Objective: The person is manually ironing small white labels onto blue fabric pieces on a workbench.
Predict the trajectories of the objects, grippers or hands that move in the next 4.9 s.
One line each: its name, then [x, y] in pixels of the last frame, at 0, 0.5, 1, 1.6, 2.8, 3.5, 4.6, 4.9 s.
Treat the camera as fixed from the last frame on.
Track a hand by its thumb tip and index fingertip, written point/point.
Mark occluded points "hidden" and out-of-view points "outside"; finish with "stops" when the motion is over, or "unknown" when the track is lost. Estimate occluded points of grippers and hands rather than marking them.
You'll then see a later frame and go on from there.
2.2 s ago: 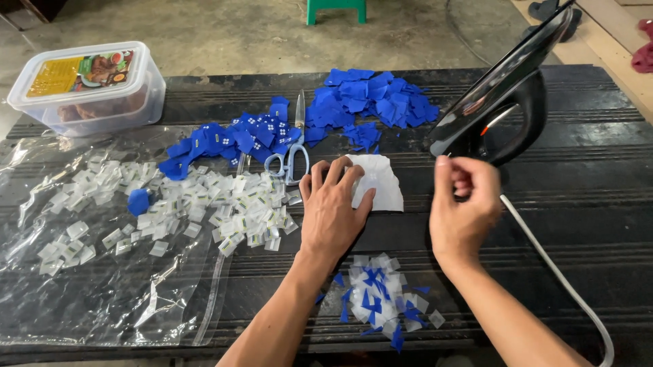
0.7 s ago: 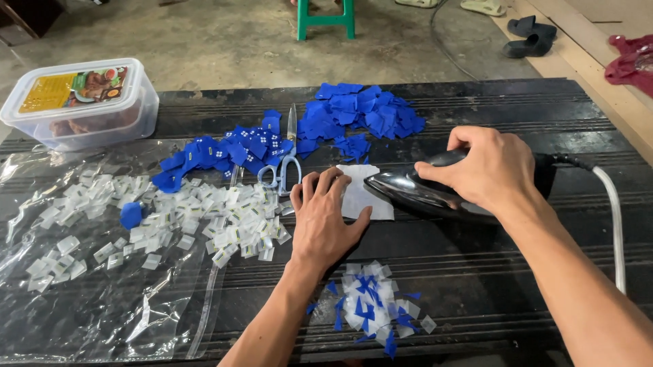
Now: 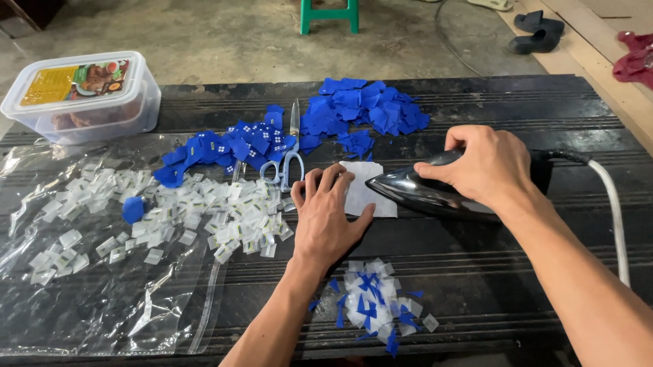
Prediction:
black clothes iron: [461, 188] [460, 185] [458, 183] [459, 183] [485, 113] stops
left hand: [372, 209]/[352, 180] [371, 209]/[351, 179] [371, 208]/[350, 179] [372, 210]/[351, 181] [370, 222]/[369, 193] [381, 223]/[374, 198] [374, 209]/[371, 209] [370, 207]/[368, 210]
right hand: [417, 170]/[456, 166] [419, 169]/[457, 166] [416, 166]/[456, 163] [414, 165]/[456, 162] [542, 119]/[531, 130] [412, 197]/[412, 193] [406, 203]/[406, 201] [399, 204]/[404, 200]

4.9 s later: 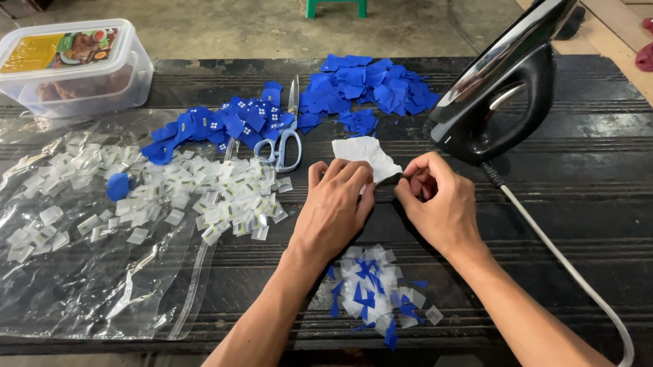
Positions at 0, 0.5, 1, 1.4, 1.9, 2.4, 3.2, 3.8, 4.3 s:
white paper sheet: [369, 160] [367, 159] [366, 162] [364, 159] [358, 157] [345, 153] [321, 161] [314, 163] [314, 163]
left hand: [370, 186]/[369, 189] [366, 179]/[367, 181] [357, 182]/[361, 147] [356, 176]/[356, 142] [344, 170]/[334, 137] [331, 167]/[322, 140] [318, 179]/[319, 170] [365, 186]/[360, 172] [365, 187]/[361, 167]
right hand: [403, 185]/[408, 180] [384, 183]/[388, 179] [390, 182]/[380, 178] [384, 187]/[373, 176] [383, 190]/[372, 178] [384, 192]/[372, 180] [380, 192]/[376, 184] [374, 174]/[377, 166] [370, 179]/[375, 170]

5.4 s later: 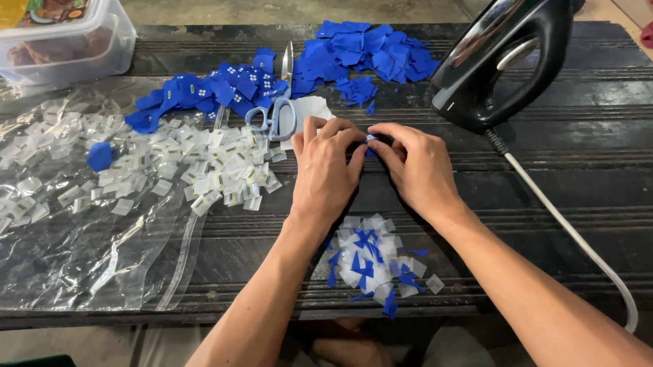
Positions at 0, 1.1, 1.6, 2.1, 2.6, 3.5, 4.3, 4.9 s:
blue fabric piece: [369, 144] [375, 145] [382, 141] [375, 131] [375, 129] [377, 140] [375, 140] [371, 134]
small translucent label film: [370, 138] [376, 132] [379, 130] [376, 130] [376, 127] [391, 123] hidden hidden
left hand: [363, 150]/[364, 142] [368, 144]/[370, 119] [374, 140]/[369, 107] [366, 137]/[358, 104] [368, 138]/[357, 103] [362, 138]/[355, 108] stops
right hand: [371, 143]/[369, 130] [374, 135]/[370, 115] [381, 128]/[390, 125] [369, 137]/[375, 127] [375, 135]/[377, 129] [396, 120]/[390, 120] [387, 265]/[377, 249] [372, 135]/[384, 109]

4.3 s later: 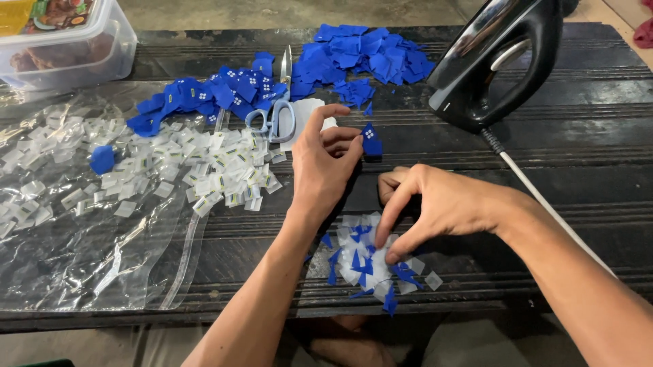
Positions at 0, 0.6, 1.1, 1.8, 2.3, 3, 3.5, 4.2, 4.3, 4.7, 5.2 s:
blue fabric piece: [371, 141] [367, 136] [337, 120] [225, 102] [235, 94] stops
thin blue fabric scraps: [368, 109] [368, 109] [368, 109] [368, 109] [368, 109] [363, 116] [355, 113] [368, 129] [370, 133] [367, 130] [376, 127]
left hand: [357, 140]/[350, 115] [360, 141]/[350, 110] [327, 124]/[310, 106] [233, 103]/[228, 97] [344, 115]/[347, 110] [337, 128]/[359, 99] [333, 133]/[347, 78] [345, 136]/[355, 92] [338, 138]/[349, 89] [338, 135]/[349, 93] [328, 134]/[342, 94]
right hand: [384, 264]/[374, 248] [369, 137]/[380, 111] [375, 138]/[375, 124] [375, 142]/[370, 132] [377, 142]/[368, 135] [379, 125]/[366, 115] [375, 127]/[360, 117] [377, 126]/[363, 117] [389, 125]/[378, 116] [361, 136]/[366, 123] [376, 127]/[376, 126]

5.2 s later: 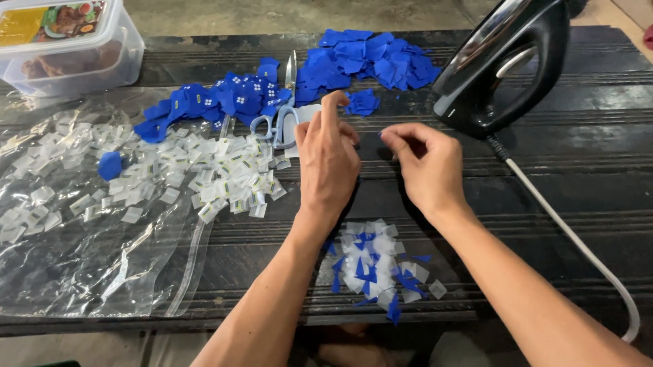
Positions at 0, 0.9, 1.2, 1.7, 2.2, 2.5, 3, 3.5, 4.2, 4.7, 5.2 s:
thin blue fabric scraps: [382, 135] [375, 240] stops
blue fabric piece: hidden hidden hidden [364, 111] [370, 114] [371, 132] [379, 140] [374, 147] stops
left hand: [334, 142]/[348, 103] [331, 144]/[347, 100] [340, 137]/[350, 115] [351, 139]/[365, 111] [348, 144]/[352, 91] [349, 143]/[352, 88] [349, 141]/[369, 105] [347, 142]/[372, 117] [349, 143]/[368, 120] [266, 156]/[261, 139] [255, 170]/[239, 155]
right hand: [381, 135]/[381, 133] [382, 236]/[378, 228] [373, 178]/[375, 183] [372, 123]/[370, 106] [382, 125]/[375, 119] [389, 141]/[378, 138] [398, 139]/[388, 137] [383, 140]/[375, 135] [379, 144]/[381, 132] [389, 137]/[384, 134] [393, 138]/[383, 133]

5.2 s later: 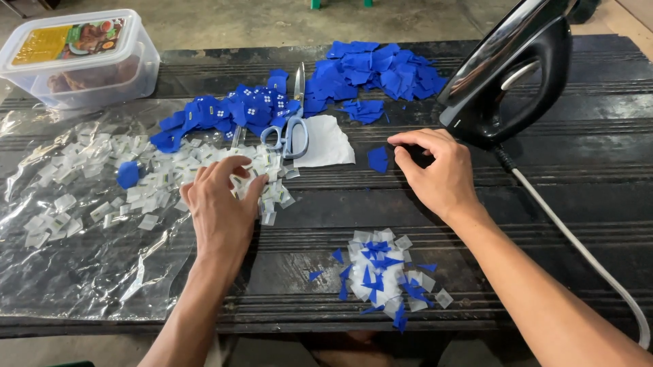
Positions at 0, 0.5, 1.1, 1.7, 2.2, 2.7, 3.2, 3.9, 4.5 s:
small translucent label film: hidden hidden [235, 167] [331, 130] [383, 142] stops
left hand: [265, 179]/[250, 165] [264, 179]/[254, 158] [248, 172]/[242, 155] [346, 135]/[349, 129] [380, 145]/[383, 139] [378, 148]/[379, 140] [378, 155]/[388, 115] [382, 154]/[370, 101] [376, 144]/[368, 112]
right hand: [399, 149]/[389, 144] [398, 149]/[389, 146] [399, 149]/[389, 145] [396, 146]/[389, 144] [384, 147]/[386, 132] [385, 147]/[384, 139] [386, 152]/[387, 143] [392, 143]/[390, 134] [386, 154]/[388, 134]

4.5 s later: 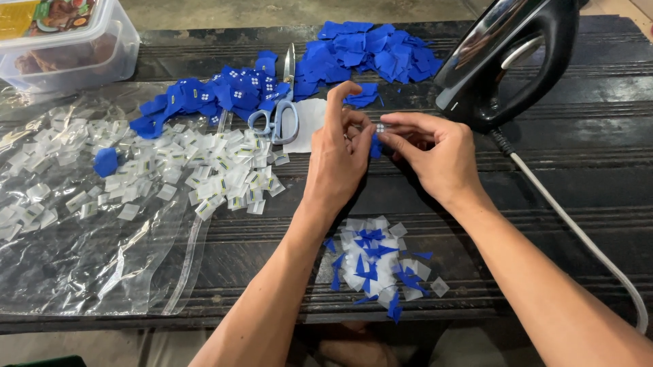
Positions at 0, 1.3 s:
small translucent label film: [381, 127] [371, 139]
left hand: [369, 128]/[361, 93] [369, 150]/[358, 142]

